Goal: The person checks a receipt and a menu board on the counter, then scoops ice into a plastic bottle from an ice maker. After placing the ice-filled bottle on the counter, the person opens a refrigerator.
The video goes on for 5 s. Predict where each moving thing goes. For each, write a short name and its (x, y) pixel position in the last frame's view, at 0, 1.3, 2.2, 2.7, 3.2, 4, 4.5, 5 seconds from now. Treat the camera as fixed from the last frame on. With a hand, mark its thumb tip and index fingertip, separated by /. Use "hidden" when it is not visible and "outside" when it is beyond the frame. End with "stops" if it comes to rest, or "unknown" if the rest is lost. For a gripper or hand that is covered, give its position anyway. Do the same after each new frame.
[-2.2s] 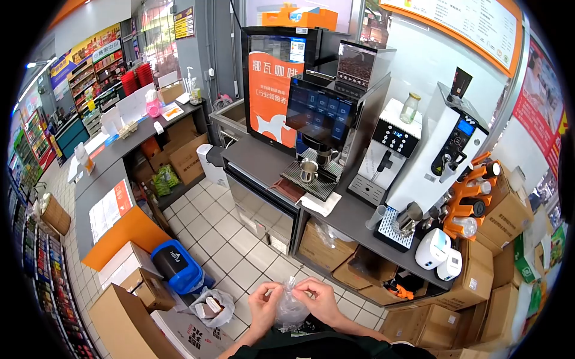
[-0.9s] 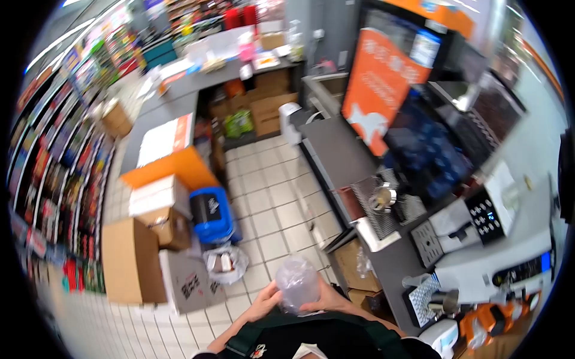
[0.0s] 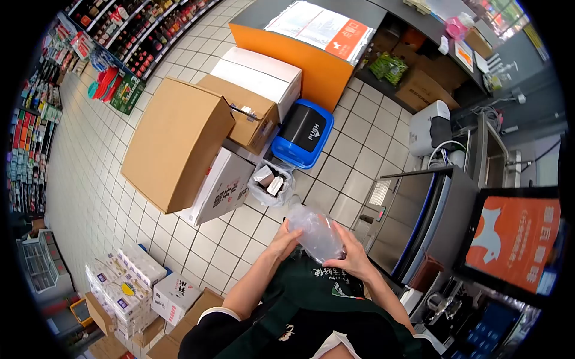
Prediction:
translucent plastic bottle: (315, 234) (295, 179) (294, 174) (315, 156) (374, 208) (395, 177) (430, 174) (412, 190)
black PUSH swing lid of the blue bin: (305, 127) (302, 142) (304, 123) (311, 126) stops
ice maker door with white liner: (406, 223) (406, 223) (406, 223) (406, 223) (406, 223) (406, 210) (385, 215) (381, 209)
left hand: (300, 232)/(304, 214) (296, 179)/(274, 177) (298, 175)/(275, 166) (310, 151)/(299, 136) (380, 202)/(373, 200) (395, 179)/(385, 171) (426, 180)/(423, 174) (402, 197)/(406, 185)
right hand: (325, 263)/(334, 223) (299, 146)/(298, 139) (299, 141)/(299, 135) (318, 176)/(319, 142) (382, 225)/(393, 211) (398, 246)/(396, 249) (370, 231)/(371, 239) (424, 204)/(425, 206)

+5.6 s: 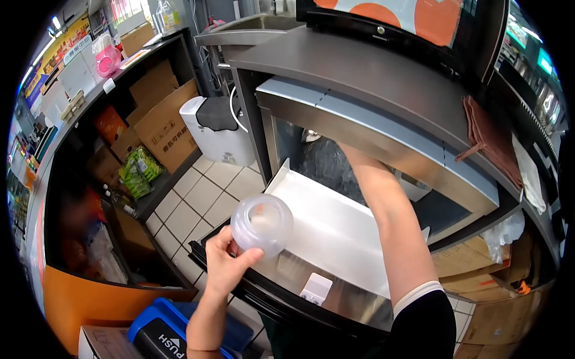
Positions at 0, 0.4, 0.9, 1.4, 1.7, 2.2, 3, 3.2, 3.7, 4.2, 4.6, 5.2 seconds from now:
translucent plastic bottle: (261, 226) (300, 163) (292, 171) (289, 169) (280, 161) (285, 168) (284, 167) (287, 171) (286, 172) (284, 172) (281, 164) (280, 165)
metal ice scoop: (312, 136) (339, 170) (374, 168) (381, 178) (386, 185) (395, 199) (372, 171) (401, 214) (381, 206) (361, 198) (349, 163) (340, 176)
left hand: (264, 252)/(254, 231) (300, 175)/(291, 170) (291, 182)/(286, 176) (286, 181)/(283, 176) (273, 172)/(274, 170) (274, 183)/(273, 174) (271, 183)/(270, 176) (274, 189)/(273, 177) (272, 192)/(272, 178) (271, 192)/(271, 177) (267, 179)/(268, 177) (263, 178)/(264, 175)
right hand: (337, 134)/(342, 130) (361, 178)/(363, 177) (380, 173)/(382, 172) (374, 160)/(375, 153) (364, 164)/(365, 158) (401, 186)/(402, 179) (396, 171)/(396, 165) (397, 191)/(398, 185) (380, 166)/(381, 163) (367, 196)/(371, 191) (381, 163)/(385, 158) (363, 178)/(363, 172)

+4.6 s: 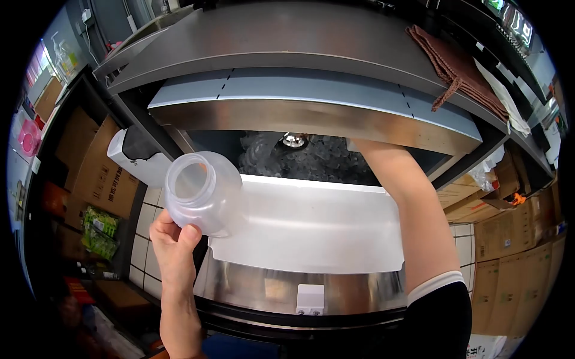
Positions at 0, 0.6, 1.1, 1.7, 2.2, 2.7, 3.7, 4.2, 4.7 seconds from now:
translucent plastic bottle: (204, 192) (204, 193) (199, 192) (199, 192) (203, 193) (208, 198) (194, 197) (186, 197) (206, 203)
metal ice scoop: (291, 142) (287, 158) (310, 145) (266, 166) (289, 151) (314, 136) hidden hidden hidden
left hand: (192, 225)/(199, 211) (187, 225)/(193, 209) (186, 223)/(192, 207) (186, 219)/(191, 205) (198, 233)/(195, 202) (204, 239)/(199, 206) (183, 236)/(183, 212) (174, 241)/(180, 207) (195, 245)/(191, 211)
right hand: (328, 129)/(331, 122) (313, 151)/(310, 145) (336, 143)/(341, 138) (287, 163)/(293, 166) (346, 114)/(345, 107) (319, 149)/(321, 145) unknown

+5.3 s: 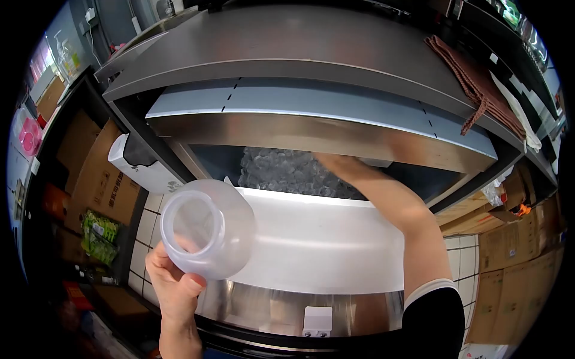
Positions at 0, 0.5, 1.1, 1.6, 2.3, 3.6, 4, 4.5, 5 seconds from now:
translucent plastic bottle: (208, 229) (201, 220) (207, 210) (221, 215) (245, 179) (276, 159) (263, 159) (258, 159) (253, 155)
metal ice scoop: hidden hidden (299, 180) (369, 172) (298, 172) hidden hidden (344, 164) (314, 159)
left hand: (197, 278)/(193, 244) (189, 263)/(194, 233) (208, 243)/(199, 218) (223, 253)/(211, 229) (247, 199)/(235, 190) (293, 155)/(285, 136) (289, 148)/(278, 131) (271, 141)/(258, 126) (252, 129)/(248, 127)
right hand: (314, 136)/(312, 128) (317, 153)/(314, 142) (338, 184)/(341, 195) (387, 172)/(386, 166) (324, 173)/(324, 173) (394, 125)/(395, 118) (378, 134)/(379, 126) (371, 179)/(371, 179) (345, 164)/(347, 165)

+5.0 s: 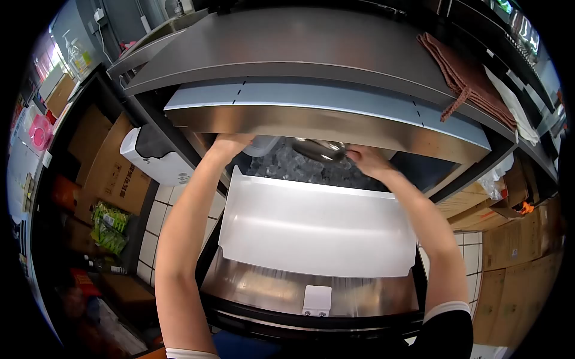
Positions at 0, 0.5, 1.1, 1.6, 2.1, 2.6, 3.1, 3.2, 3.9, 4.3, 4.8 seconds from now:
translucent plastic bottle: (261, 145) (258, 144) (262, 150) (257, 147) (285, 149) (289, 155) (281, 156) (278, 155) (273, 144) (260, 144) (286, 157)
metal ice scoop: (318, 150) (319, 152) (319, 153) (284, 156) hidden hidden hidden hidden (289, 168) (316, 154) hidden
left hand: (259, 122)/(256, 120) (255, 117)/(254, 112) (265, 126)/(259, 119) (260, 120)/(255, 117) (302, 146)/(295, 128) (304, 145)/(301, 134) (302, 146)/(293, 133) (301, 144)/(293, 128) (273, 111)/(271, 102) (264, 119)/(260, 109) (301, 150)/(291, 138)
right hand: (347, 156)/(349, 157) (331, 131)/(332, 124) (336, 145)/(338, 140) (303, 161)/(304, 162) (401, 136)/(393, 123) (403, 129)/(397, 115) (386, 126)/(385, 119) (385, 126)/(382, 120) (320, 169)/(321, 171) (342, 153)/(346, 153) (397, 131)/(400, 127)

